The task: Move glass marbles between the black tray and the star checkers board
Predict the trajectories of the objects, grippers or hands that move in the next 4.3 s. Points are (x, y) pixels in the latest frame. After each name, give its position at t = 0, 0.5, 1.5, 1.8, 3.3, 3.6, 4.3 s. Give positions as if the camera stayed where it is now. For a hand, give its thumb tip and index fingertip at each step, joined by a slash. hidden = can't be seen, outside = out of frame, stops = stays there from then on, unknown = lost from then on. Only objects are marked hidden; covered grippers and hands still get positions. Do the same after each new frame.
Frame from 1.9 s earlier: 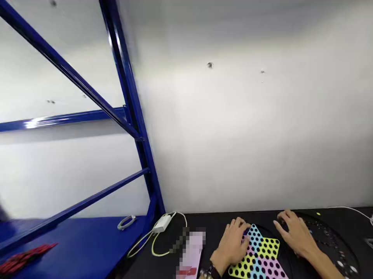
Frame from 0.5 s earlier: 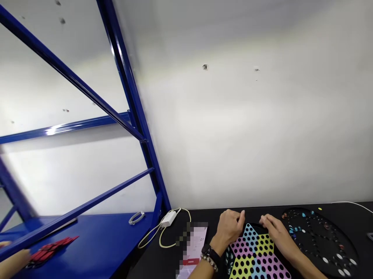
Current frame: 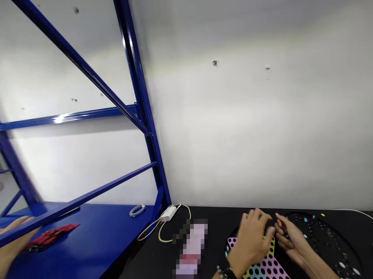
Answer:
star-shaped checkers board: (258, 257) (255, 256) (256, 257) (256, 259) (252, 245) (252, 245) (255, 239)
left hand: (268, 226)/(268, 224) (242, 233)/(242, 239) (231, 245)/(234, 243) (233, 253)/(229, 248) (241, 213)/(243, 232) (280, 236)/(284, 235) outside/(240, 239)
right hand: (276, 210)/(281, 227) (288, 217)/(292, 225) (288, 220)/(286, 219) (260, 260)/(256, 237) (261, 223)/(262, 239) (272, 220)/(274, 233) (286, 221)/(287, 222)

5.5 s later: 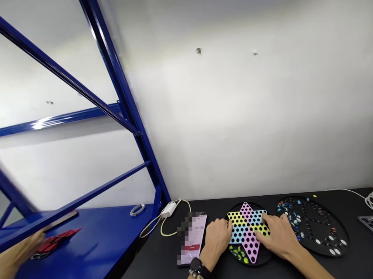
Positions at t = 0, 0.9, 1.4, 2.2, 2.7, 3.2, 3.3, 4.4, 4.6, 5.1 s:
star-shaped checkers board: (248, 226) (247, 226) (247, 226) (247, 226) (247, 226) (243, 222) (243, 218) (246, 217) stops
handful of green marbles: (238, 253) (238, 253) (238, 253) (238, 253) (238, 253) (238, 253) (238, 253) hidden hidden (224, 209)
left hand: (227, 225)/(228, 227) (259, 212)/(263, 209) (223, 233)/(228, 236) (226, 219)/(225, 229) (257, 224)/(257, 216) (242, 271)/(241, 226) (239, 257)/(238, 225) (230, 215)/(228, 211) (232, 215)/(231, 222) (234, 205)/(236, 218)
right hand: (257, 228)/(263, 228) (275, 198)/(280, 210) (285, 203)/(288, 211) (265, 208)/(265, 220) (259, 208)/(265, 224) (288, 204)/(287, 206) (280, 206)/(279, 207) (248, 247)/(255, 255) (249, 242)/(258, 254) (256, 210)/(252, 229)

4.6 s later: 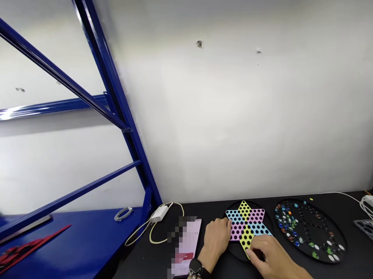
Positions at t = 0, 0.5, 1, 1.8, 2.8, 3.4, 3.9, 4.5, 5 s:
left hand: (229, 220)/(227, 227) (232, 210)/(234, 223) (261, 238)/(258, 218) (246, 264)/(252, 254) (248, 261)/(253, 262) (248, 259)/(253, 260) stops
right hand: (247, 250)/(257, 263) (255, 216)/(251, 236) (270, 205)/(278, 220) (251, 260)/(243, 243) (305, 205)/(301, 206) (311, 206)/(312, 209) (323, 228)/(333, 230) (287, 220)/(297, 229) (295, 202)/(295, 211)

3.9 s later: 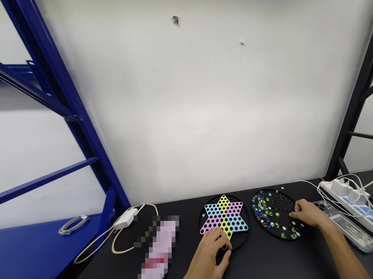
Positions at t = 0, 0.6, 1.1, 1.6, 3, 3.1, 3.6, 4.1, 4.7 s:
right hand: (291, 213)/(298, 214) (262, 211)/(270, 218) (269, 194)/(269, 202) (259, 217)/(259, 219) (256, 203)/(252, 198) (256, 203)/(250, 198) (252, 198)/(257, 202) (256, 186)/(256, 192) (242, 208)/(240, 206)

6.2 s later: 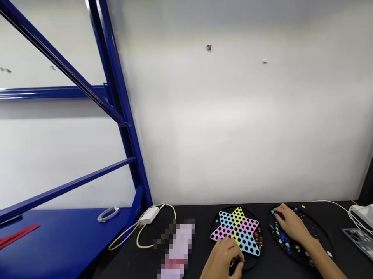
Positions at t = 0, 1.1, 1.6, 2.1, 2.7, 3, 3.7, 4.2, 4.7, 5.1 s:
handful of dark blue marbles: hidden hidden hidden hidden hidden (289, 210) (294, 213) (297, 216) hidden hidden
right hand: (276, 212)/(273, 210) (280, 220)/(273, 217) (271, 215)/(270, 215) unknown

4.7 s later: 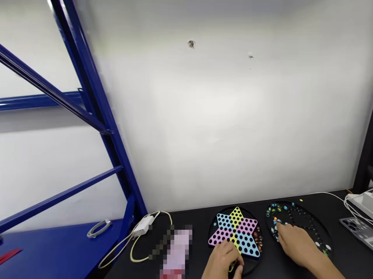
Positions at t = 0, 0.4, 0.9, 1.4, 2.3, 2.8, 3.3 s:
left hand: (236, 270)/(241, 269) (237, 270)/(241, 269) (238, 274)/(244, 272) (240, 276)/(246, 275) (242, 276)/(246, 273) (252, 274)/(248, 272) unknown
right hand: (282, 233)/(280, 235) (279, 237)/(278, 241) (275, 238)/(280, 247) (293, 200)/(295, 215) (306, 245)/(300, 238) (260, 197)/(264, 211) (242, 206)/(243, 208)

